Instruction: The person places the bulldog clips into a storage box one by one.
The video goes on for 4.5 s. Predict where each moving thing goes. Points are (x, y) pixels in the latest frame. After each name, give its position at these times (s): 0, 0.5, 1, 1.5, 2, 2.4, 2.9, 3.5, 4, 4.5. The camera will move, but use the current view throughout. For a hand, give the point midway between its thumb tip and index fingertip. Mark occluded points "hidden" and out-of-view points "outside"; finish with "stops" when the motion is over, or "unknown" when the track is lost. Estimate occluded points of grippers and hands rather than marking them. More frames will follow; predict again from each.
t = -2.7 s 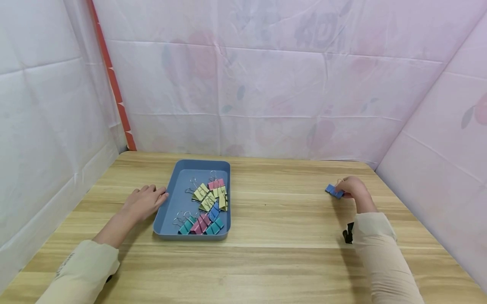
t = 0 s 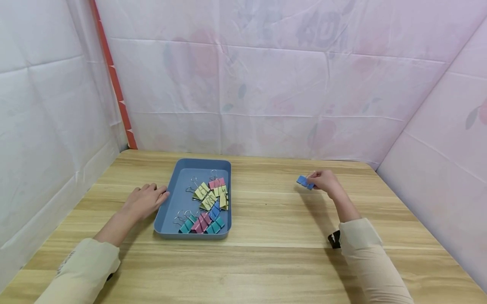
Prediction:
blue bulldog clip: (305, 182) (298, 181) (291, 180) (286, 180) (281, 180) (278, 180) (271, 182) (259, 184) (250, 185) (247, 187)
right hand: (318, 182) (311, 181) (304, 180) (298, 180) (293, 180) (289, 181) (283, 181) (270, 184) (262, 185) (256, 186)

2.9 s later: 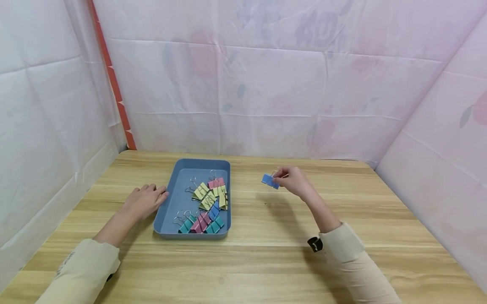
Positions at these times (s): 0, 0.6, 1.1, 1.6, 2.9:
blue bulldog clip: (270, 182) (258, 183) (250, 185) (246, 186) (226, 187)
right hand: (282, 181) (269, 183) (261, 185) (256, 186) (236, 187)

